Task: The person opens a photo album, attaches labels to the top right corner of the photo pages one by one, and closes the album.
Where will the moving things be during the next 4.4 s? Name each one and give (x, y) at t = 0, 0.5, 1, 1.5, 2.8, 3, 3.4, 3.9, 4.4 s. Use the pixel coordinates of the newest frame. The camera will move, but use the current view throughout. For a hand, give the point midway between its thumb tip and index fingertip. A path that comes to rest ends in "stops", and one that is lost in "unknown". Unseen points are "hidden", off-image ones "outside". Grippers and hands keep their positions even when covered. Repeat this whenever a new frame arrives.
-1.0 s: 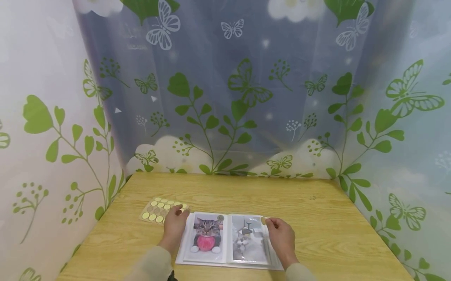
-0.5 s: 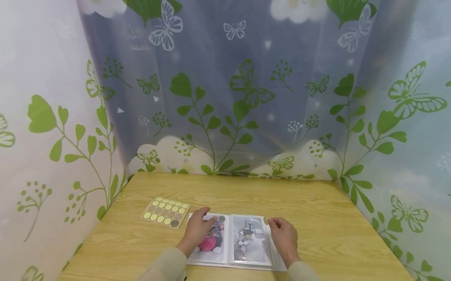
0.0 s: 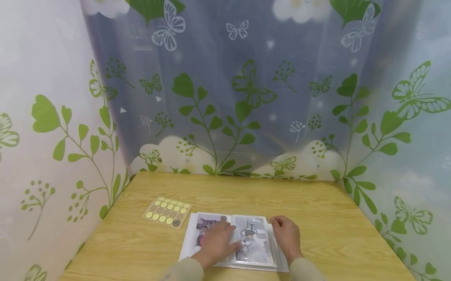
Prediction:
round gold sticker: (268, 220) (269, 219) (264, 218) (261, 219) hidden hidden (258, 222) stops
left hand: (237, 231) (245, 241) stops
right hand: (270, 215) (269, 214) (264, 212) (260, 213) (254, 223) (254, 223) (256, 225) (256, 221) (253, 219)

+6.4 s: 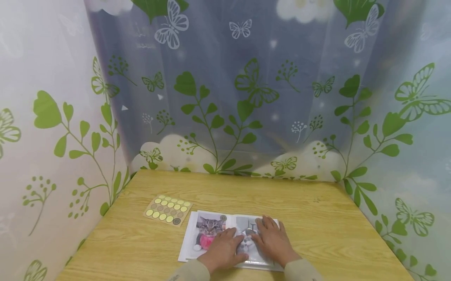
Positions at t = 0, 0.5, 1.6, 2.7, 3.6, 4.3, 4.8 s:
right hand: (253, 223) (253, 222) (249, 221) (256, 224) (251, 221) (257, 224) (267, 228)

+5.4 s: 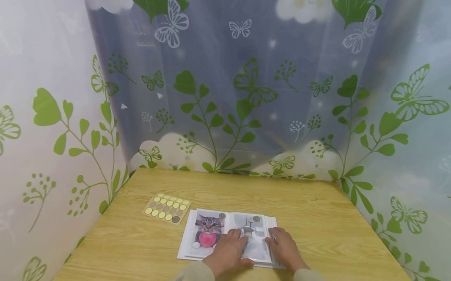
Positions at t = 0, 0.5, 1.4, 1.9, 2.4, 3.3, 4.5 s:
round gold sticker: (256, 219) (256, 219) (244, 206) hidden hidden hidden hidden
left hand: (249, 246) (248, 244) (241, 235) (231, 224) (210, 224) (195, 236) (189, 239)

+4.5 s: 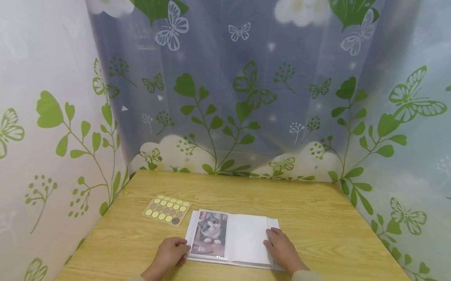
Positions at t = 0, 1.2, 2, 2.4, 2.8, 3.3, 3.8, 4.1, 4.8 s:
sheet of round gold stickers: (167, 211) (167, 211) (167, 211) (167, 211) (170, 210) (171, 209) (171, 202) (174, 196) (206, 199)
round gold sticker: (175, 221) (175, 221) (175, 221) (175, 221) (178, 221) (178, 222) (179, 216) (185, 210) (219, 213)
left hand: (189, 240) (169, 214) (156, 203) (157, 201) (159, 205) (158, 201) (159, 191) (164, 186) (193, 189)
right hand: (264, 230) (261, 223) (252, 224) (252, 225) (251, 225) (251, 226) (251, 227) (250, 226) (247, 221)

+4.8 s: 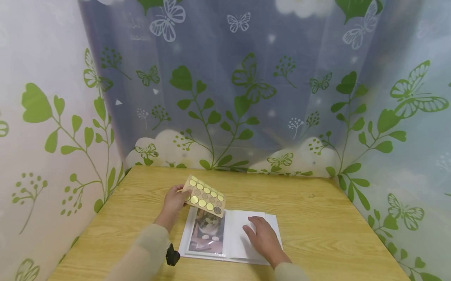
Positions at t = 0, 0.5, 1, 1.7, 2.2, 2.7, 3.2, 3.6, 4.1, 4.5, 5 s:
sheet of round gold stickers: (204, 197) (225, 202) (231, 207) (237, 201) (236, 204) (232, 205) (229, 210) (226, 208) (224, 203) stops
round gold sticker: (218, 211) (238, 218) (241, 225) (246, 216) (245, 217) (241, 219) (239, 220) (238, 219) hidden hidden hidden
left hand: (191, 186) (210, 190) (214, 198) (219, 197) (232, 208) (235, 211) (233, 212) (232, 213) (233, 213) stops
right hand: (245, 218) (246, 210) (250, 213) (257, 207) (255, 208) (251, 211) (251, 211) (241, 215) (236, 216) stops

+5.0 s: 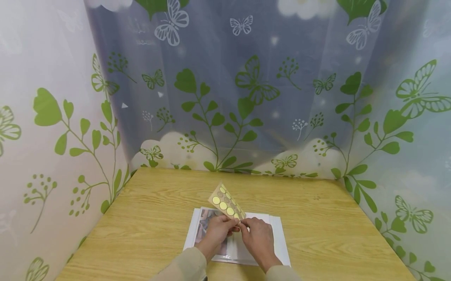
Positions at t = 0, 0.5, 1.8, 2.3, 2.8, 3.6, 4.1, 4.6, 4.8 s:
sheet of round gold stickers: (226, 203) (226, 203) (223, 206) (206, 202) (188, 200) (172, 204) stops
left hand: (238, 217) (238, 216) (227, 210) (213, 207) (196, 204) (176, 206) (185, 203) (210, 211) (216, 217)
right hand: (239, 219) (240, 219) (249, 214) stops

